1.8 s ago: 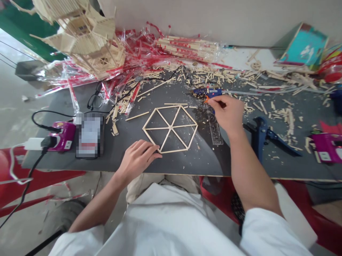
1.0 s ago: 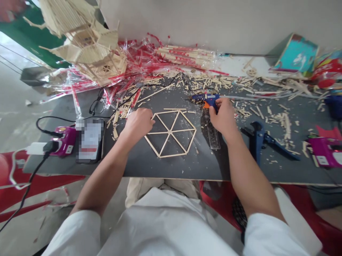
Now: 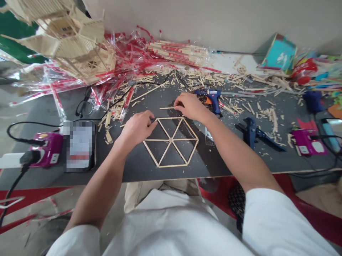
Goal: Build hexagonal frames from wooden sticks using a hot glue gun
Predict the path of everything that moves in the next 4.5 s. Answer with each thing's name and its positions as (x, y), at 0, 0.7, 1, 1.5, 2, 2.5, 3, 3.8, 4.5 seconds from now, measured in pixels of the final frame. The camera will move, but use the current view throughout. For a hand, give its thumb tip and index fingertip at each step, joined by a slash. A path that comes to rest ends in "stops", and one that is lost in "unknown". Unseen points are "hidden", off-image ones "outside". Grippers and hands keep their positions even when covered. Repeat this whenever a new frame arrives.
short wooden stick: (171, 108) (167, 118) (167, 118) (171, 117) (170, 117) (179, 102) (182, 103) (172, 113) (157, 98)
long wooden stick: (149, 92) (149, 92) (149, 92) (149, 92) (149, 92) (149, 92) (155, 88) (214, 97) hidden
left hand: (155, 123)/(154, 120) (157, 121)/(158, 118) (158, 118)/(159, 118) (158, 118)/(158, 119) (158, 117)/(159, 118) (136, 102)/(141, 101) (144, 96)/(144, 97) (181, 104)/(184, 105) (152, 101)/(154, 101)
right hand: (176, 107)/(175, 109) (175, 117)/(174, 120) (175, 117)/(174, 118) (188, 113)/(182, 115) (181, 117)/(180, 119) (191, 107)/(189, 109) (194, 106)/(190, 105) (201, 100)/(195, 98) unknown

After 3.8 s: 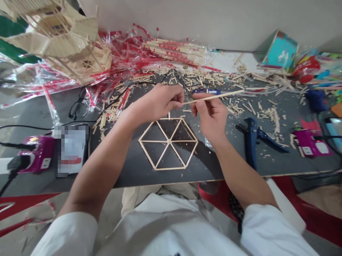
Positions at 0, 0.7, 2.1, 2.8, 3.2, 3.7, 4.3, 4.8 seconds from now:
short wooden stick: (169, 114) (154, 98) (163, 118) hidden hidden hidden hidden hidden
long wooden stick: (213, 97) hidden (175, 117) (177, 112) (207, 98) (188, 104) (186, 100) (188, 108)
left hand: (178, 104)/(182, 106) (149, 102)/(151, 101) (159, 118)/(157, 120) (157, 118)/(155, 118) (151, 122)/(155, 120) (165, 115)/(163, 118) (160, 113)/(159, 116) (160, 115)/(155, 117)

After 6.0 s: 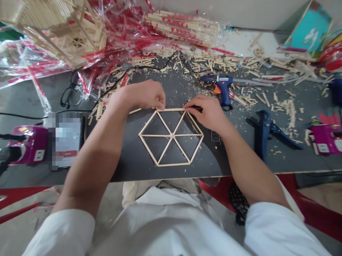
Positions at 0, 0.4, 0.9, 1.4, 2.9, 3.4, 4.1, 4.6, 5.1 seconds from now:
short wooden stick: hidden hidden hidden hidden (179, 109) (149, 96) stops
long wooden stick: (183, 109) (183, 109) (183, 109) (184, 109) (186, 108) (181, 107) (194, 104) (200, 101) (196, 92)
left hand: (161, 108)/(160, 109) (161, 108)/(160, 110) (161, 108)/(161, 110) (163, 113)/(160, 111) (169, 109)/(165, 110) (173, 112)/(173, 112) (171, 112)/(174, 112) (169, 112)/(174, 110) (168, 109)/(171, 110)
right hand: (185, 109)/(183, 110) (186, 108)/(182, 110) (186, 108)/(182, 110) (187, 109)/(183, 110) (190, 107)/(188, 109) (187, 108)/(183, 110) (204, 108)/(203, 89) (252, 140)/(283, 129) (270, 142)/(264, 144)

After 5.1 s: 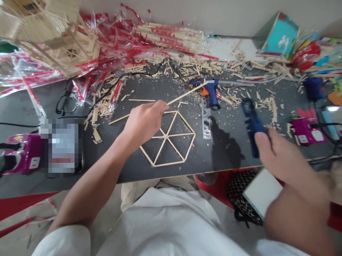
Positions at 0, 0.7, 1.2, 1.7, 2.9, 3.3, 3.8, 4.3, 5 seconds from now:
blue hot glue gun: (210, 86) (210, 86) (210, 86) (210, 86) (210, 86) (210, 85) (210, 87) (217, 77) (197, 91)
long wooden stick: (185, 95) (191, 102) (193, 102) (193, 99) (171, 74) stops
small wooden stick piece: hidden hidden hidden hidden (147, 98) (148, 100) (149, 101) (154, 108) (154, 109)
dark blue cutter pliers: (254, 125) (182, 118) (179, 118) (178, 117) (238, 111) (247, 115) stops
left hand: (160, 110)/(163, 112) (166, 115)/(166, 117) (167, 116)/(167, 119) (168, 114)/(167, 118) (148, 99)/(146, 105) (151, 102)/(148, 107) (152, 102)/(151, 105) (159, 112)/(157, 113) (160, 113)/(157, 113)
right hand: (255, 136)/(250, 138) (188, 130)/(182, 125) (188, 132)/(182, 125) (186, 129)/(185, 135) (236, 116)/(254, 120) (212, 93)/(219, 89) (201, 97)/(212, 89) (210, 89)/(212, 78) (194, 102)/(198, 92)

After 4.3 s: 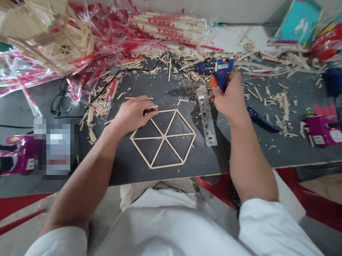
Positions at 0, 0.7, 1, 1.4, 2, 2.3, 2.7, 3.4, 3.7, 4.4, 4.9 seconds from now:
blue hot glue gun: (220, 71) (197, 88) (196, 91) (196, 93) (197, 93) (198, 93) (197, 93) (197, 79) (172, 89) (161, 96) (161, 98)
small wooden stick piece: (151, 107) (151, 108) (152, 108) (152, 108) (152, 108) (152, 108) (152, 108) (136, 97) (135, 105) stops
left hand: (157, 112)/(155, 112) (157, 112)/(155, 112) (157, 112)/(155, 112) (157, 112)/(155, 112) (157, 112)/(156, 111) (157, 112)/(156, 112) (157, 112)/(156, 112) (146, 103)/(144, 104) (144, 114)/(142, 114) (146, 119)/(144, 116) (146, 119)/(144, 116)
right hand: (212, 85)/(215, 72) (195, 100)/(199, 89) (196, 103)/(199, 93) (198, 104)/(202, 95) (200, 103)/(202, 95) (200, 102)/(202, 94) (199, 103)/(202, 95) (194, 97)/(205, 84) (182, 102)/(184, 94) (174, 106)/(175, 98) (173, 106)/(175, 100)

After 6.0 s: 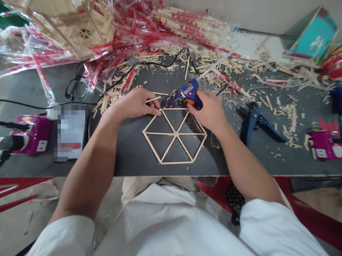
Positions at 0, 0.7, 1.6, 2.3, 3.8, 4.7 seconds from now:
blue hot glue gun: (189, 93) (190, 92) (189, 93) (192, 91) (220, 89) (217, 91)
right hand: (190, 105)/(190, 99) (190, 104)/(193, 99) (190, 104)/(191, 98) (192, 103)/(193, 95) (219, 103)/(230, 100) (213, 104)/(221, 103)

